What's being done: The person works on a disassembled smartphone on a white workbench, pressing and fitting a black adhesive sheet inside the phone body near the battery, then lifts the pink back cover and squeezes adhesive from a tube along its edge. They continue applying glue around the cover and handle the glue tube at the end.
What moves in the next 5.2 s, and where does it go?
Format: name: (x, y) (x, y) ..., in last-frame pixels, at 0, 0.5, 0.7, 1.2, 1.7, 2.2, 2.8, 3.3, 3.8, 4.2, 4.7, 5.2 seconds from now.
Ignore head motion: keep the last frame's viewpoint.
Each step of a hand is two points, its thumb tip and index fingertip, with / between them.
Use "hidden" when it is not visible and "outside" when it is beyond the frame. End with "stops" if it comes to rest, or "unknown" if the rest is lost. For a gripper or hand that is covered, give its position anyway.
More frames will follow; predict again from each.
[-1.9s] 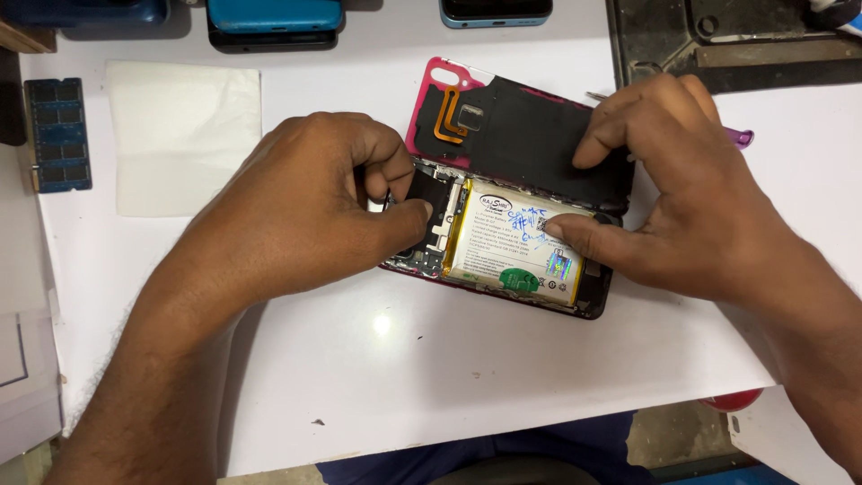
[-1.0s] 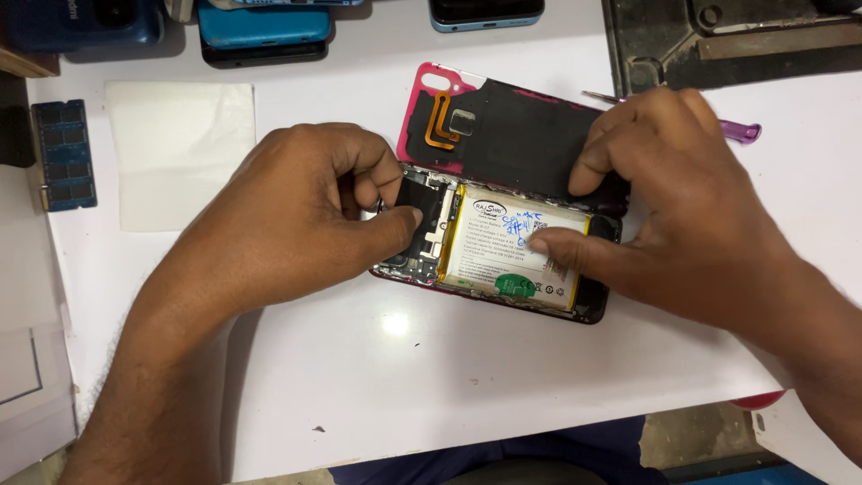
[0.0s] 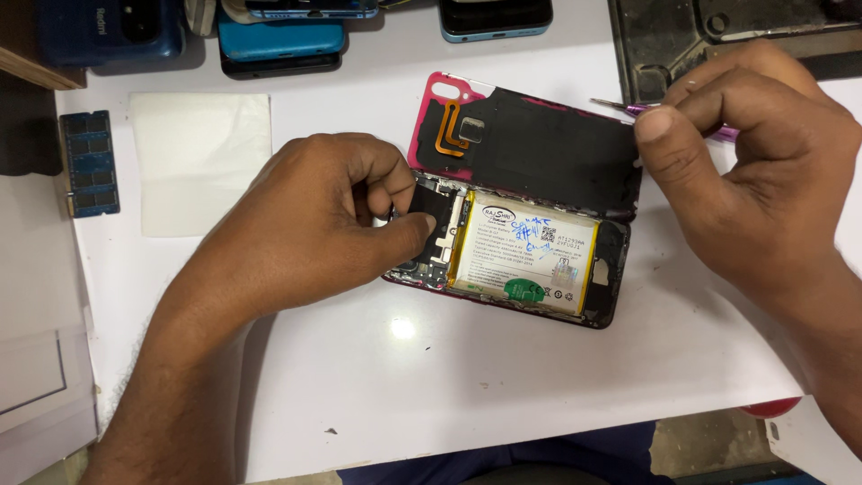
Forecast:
left hand: (413, 237)/(380, 238) (410, 235)/(380, 238) (411, 237)/(378, 239) (412, 227)/(384, 243) (415, 225)/(381, 248) (420, 225)/(375, 248) (421, 222)/(371, 249) (422, 220)/(376, 250) (423, 223)/(368, 250) (422, 220)/(363, 247) (435, 242)/(423, 249) (431, 226)/(375, 245)
right hand: (653, 127)/(670, 157) (641, 124)/(667, 165) (634, 128)/(661, 168) (639, 132)/(668, 163) (646, 130)/(671, 161) (651, 130)/(670, 168) (653, 135)/(672, 175) (649, 133)/(671, 170) (647, 133)/(667, 174) (651, 135)/(668, 176) (648, 137)/(668, 168) (571, 273)/(527, 258)

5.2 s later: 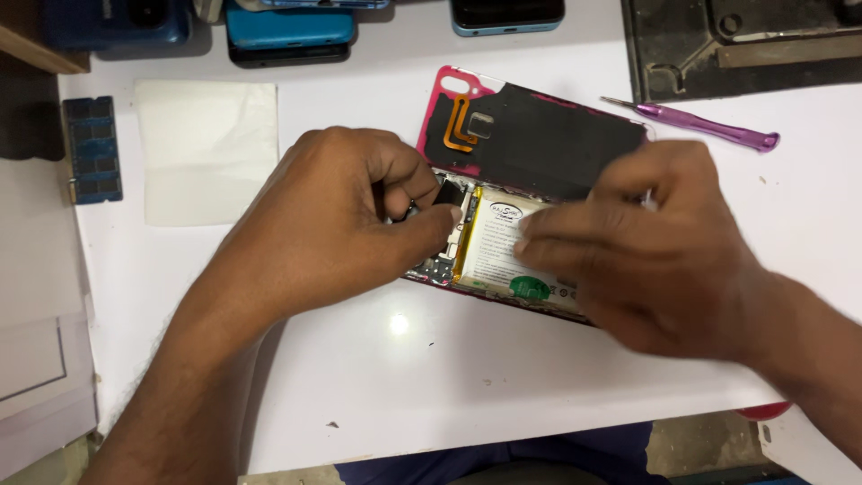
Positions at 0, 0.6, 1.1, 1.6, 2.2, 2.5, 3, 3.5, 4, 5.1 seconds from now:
black adhesive sheet: (448, 201) (445, 195) (439, 208) (438, 209) (438, 208) (438, 209) (438, 209) (437, 209) (434, 221) (469, 234)
left hand: (438, 221)/(382, 239) (435, 218)/(396, 235) (428, 211)/(393, 228) (432, 210)/(411, 221) (434, 215)/(413, 225) (432, 218)/(414, 222) (434, 218)/(413, 222) (432, 217)/(408, 227) (433, 205)/(379, 234) (443, 232)/(445, 220)
right hand: (577, 272)/(535, 256) (562, 304)/(508, 273) (686, 162)/(663, 115) (713, 123)/(686, 104) (705, 121)/(674, 117) (705, 121)/(676, 117) (701, 125)/(670, 121) (698, 128)/(666, 123) stops

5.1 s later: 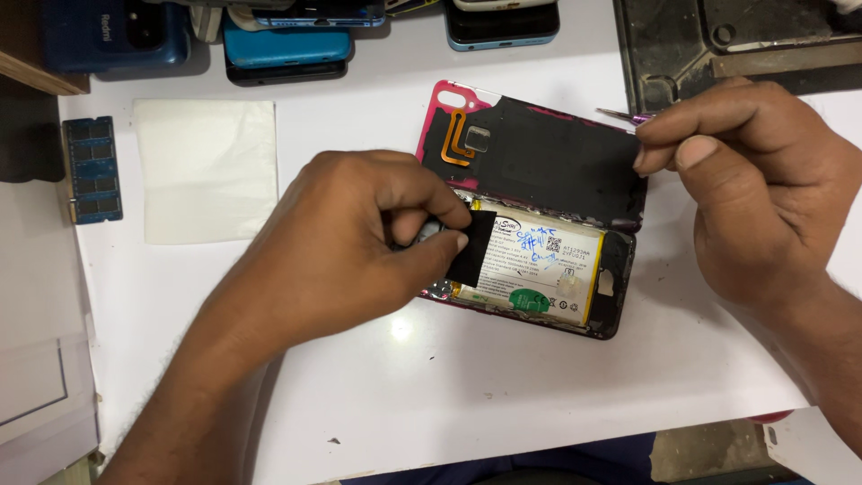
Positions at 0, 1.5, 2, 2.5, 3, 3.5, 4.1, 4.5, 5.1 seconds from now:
pink phone back cover: (532, 154) (532, 154) (532, 154) (532, 154) (532, 154) (540, 158) (587, 132) (602, 149) (690, 65)
left hand: (444, 247)/(446, 234) (462, 210)/(448, 193) (417, 136)/(384, 134) (406, 123)/(385, 130) (403, 123)/(394, 101) (431, 147)/(426, 130) (435, 128)/(430, 115) (440, 134)/(432, 123) (462, 174)/(479, 112)
right hand: (699, 141)/(661, 140) (693, 128)/(657, 131) (692, 130)/(661, 142) (631, 142)/(634, 101) (703, 168)/(708, 158) (684, 200)/(693, 147) (828, 131)/(682, 174) outside/(679, 218) outside/(697, 148)

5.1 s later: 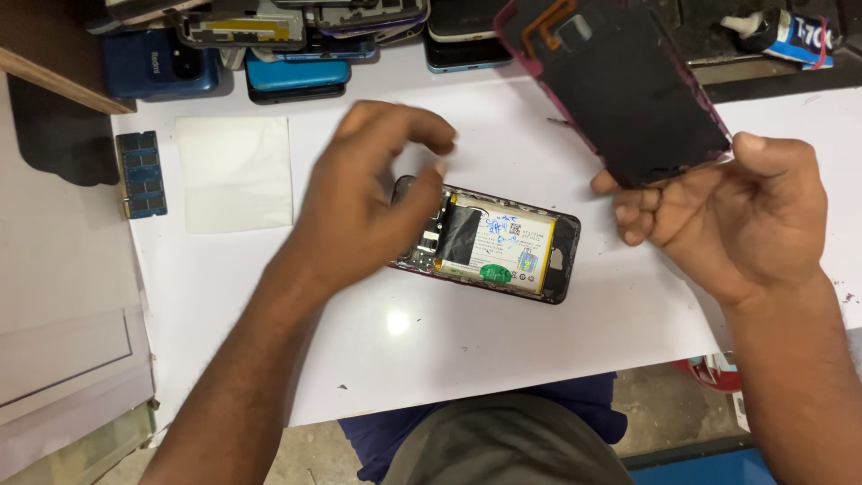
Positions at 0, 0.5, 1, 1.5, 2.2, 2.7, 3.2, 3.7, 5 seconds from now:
pink phone back cover: (617, 84) (612, 92) (518, 128) (493, 225) (490, 237) (489, 236) (487, 239) (485, 241) (487, 144)
left hand: (436, 174)/(447, 130) (472, 237)/(519, 160) (390, 114)/(398, 103) (393, 202)/(393, 86) (383, 249)/(422, 123) (385, 251)/(428, 128) (389, 252)/(439, 140) (397, 259)/(442, 141) (385, 142)/(394, 134)
right hand: (748, 139)/(619, 150) (740, 147)/(619, 147) (651, 206)/(613, 158) (559, 296)/(589, 206) (562, 305)/(587, 217) (562, 305)/(582, 211) (561, 305)/(571, 210) (562, 304)/(573, 212) (611, 103)/(573, 153)

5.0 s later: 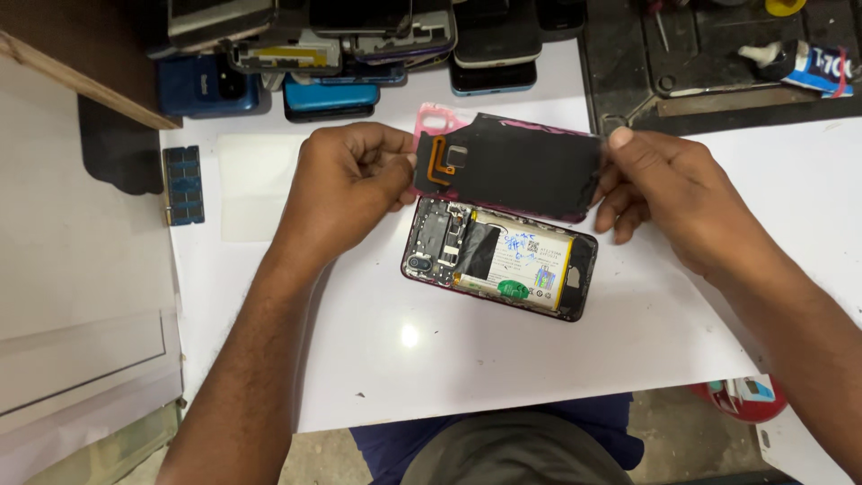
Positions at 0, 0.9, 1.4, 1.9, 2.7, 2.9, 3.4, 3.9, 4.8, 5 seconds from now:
pink phone back cover: (506, 164) (487, 149) (502, 172) (515, 136) (477, 119) (476, 118) (481, 155) stops
T-7000 glue tube: (808, 66) (808, 66) (808, 66) (808, 66) (807, 52) (790, 63) (565, 170) (559, 181) (551, 179) (567, 163)
small white glue cap: (752, 53) (752, 53) (752, 53) (752, 53) (751, 30) (739, 24) (493, 166) (495, 189) (478, 186) (489, 166)
left hand: (408, 161)/(417, 153) (399, 155)/(417, 148) (398, 135)/(419, 134) (474, 158)/(472, 147) (450, 154)/(441, 133) (447, 154)/(427, 135) (479, 162)/(470, 133) (504, 185)/(490, 191) (473, 147)/(463, 216) (494, 170)/(481, 173)
right hand: (628, 128)/(590, 175) outside (658, 167)/(642, 144) (724, 108)/(708, 95) (815, 69)/(835, 46) (794, 82)/(804, 54) (587, 186)/(578, 169) (587, 172)/(574, 174) (578, 185)/(577, 176) (591, 164)/(584, 162)

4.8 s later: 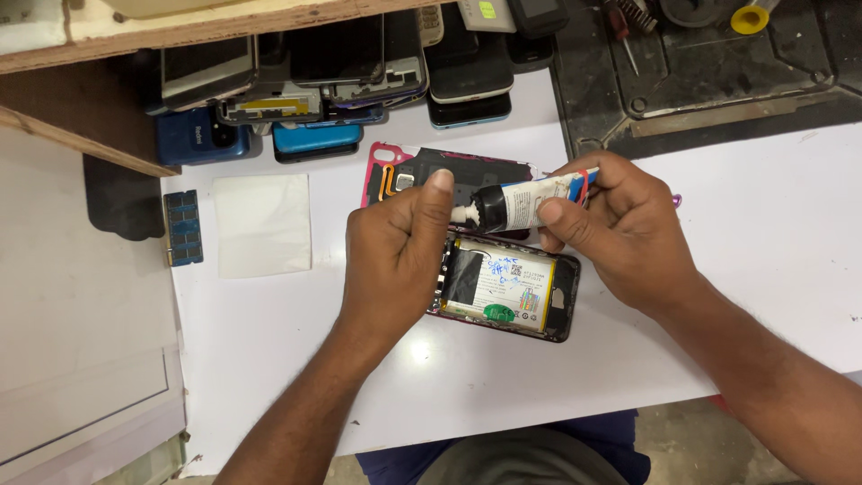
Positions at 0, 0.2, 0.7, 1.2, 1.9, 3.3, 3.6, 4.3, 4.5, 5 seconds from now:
pink phone back cover: (451, 187) (451, 187) (451, 187) (451, 187) (453, 191) (423, 258) (407, 286) (440, 237) (456, 230) (451, 243)
T-7000 glue tube: (528, 203) (541, 188) (574, 167) (604, 145) (620, 145) (669, 112) (663, 115) (669, 137) (694, 192) (676, 215)
small white glue cap: (457, 214) (465, 196) (389, 181) (320, 176) hidden hidden hidden (317, 185) stops
left hand: (444, 181)/(441, 245) (463, 203)/(455, 205) (370, 157)/(395, 201) (319, 178)/(315, 174) (435, 219)/(441, 144) (342, 195)/(323, 170) (377, 197)/(380, 160) (427, 203)/(488, 145) (445, 197)/(510, 156) (450, 217)/(510, 183)
right hand: (552, 209)/(552, 200) (564, 189)/(559, 186) (592, 165)/(589, 162) (635, 140)/(613, 136) (652, 120)/(617, 127) (697, 113)/(671, 123) (691, 112)/(658, 125) (705, 146)/(657, 141) (694, 220)/(701, 167) (646, 230)/(695, 212)

